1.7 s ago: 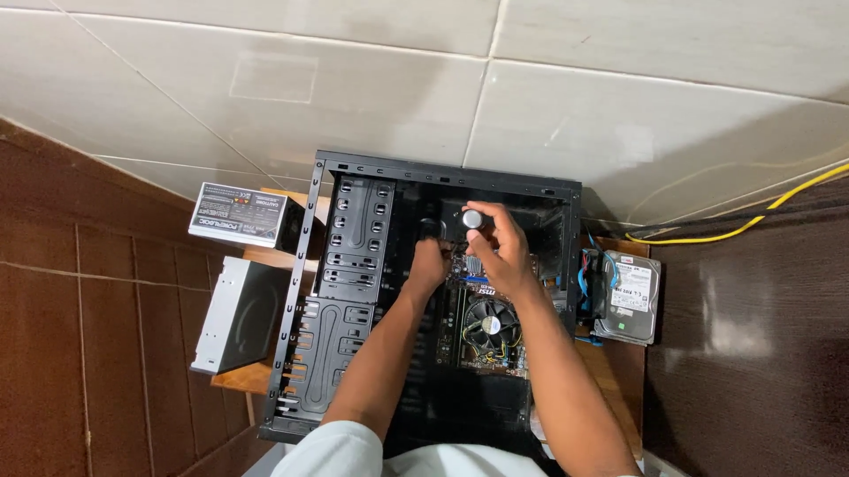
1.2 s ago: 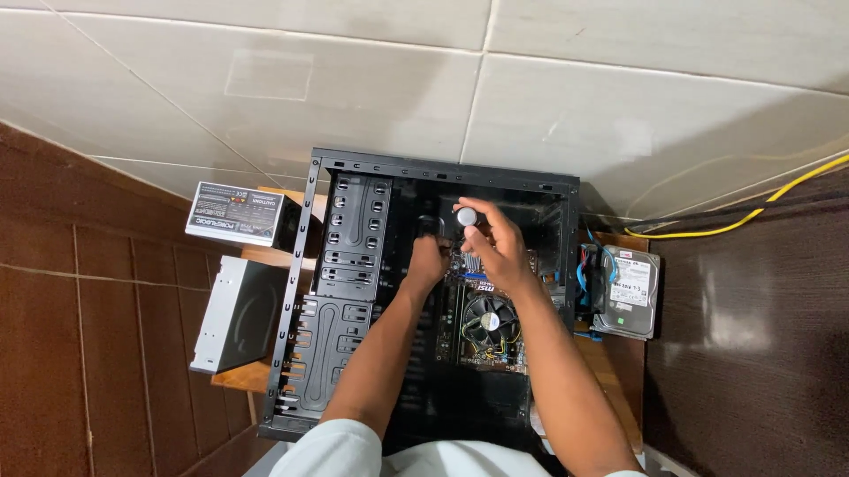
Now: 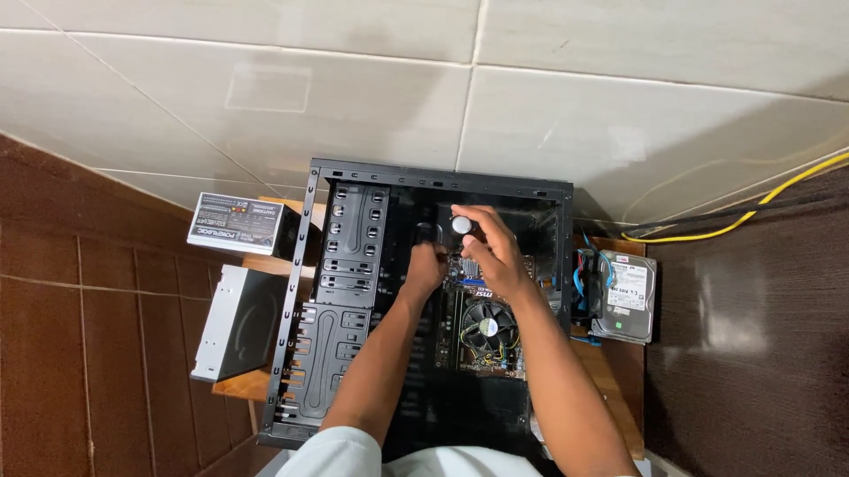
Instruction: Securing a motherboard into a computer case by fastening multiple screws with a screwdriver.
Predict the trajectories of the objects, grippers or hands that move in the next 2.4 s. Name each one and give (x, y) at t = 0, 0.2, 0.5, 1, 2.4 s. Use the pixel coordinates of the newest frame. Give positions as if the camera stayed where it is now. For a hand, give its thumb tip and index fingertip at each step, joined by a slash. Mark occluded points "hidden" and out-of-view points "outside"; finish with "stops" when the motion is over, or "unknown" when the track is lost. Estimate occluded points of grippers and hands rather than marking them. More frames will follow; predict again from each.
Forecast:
right hand: (465, 235)/(455, 211) (465, 236)/(459, 212) (457, 238)/(463, 209) (453, 238)/(463, 213) (444, 244)/(461, 222)

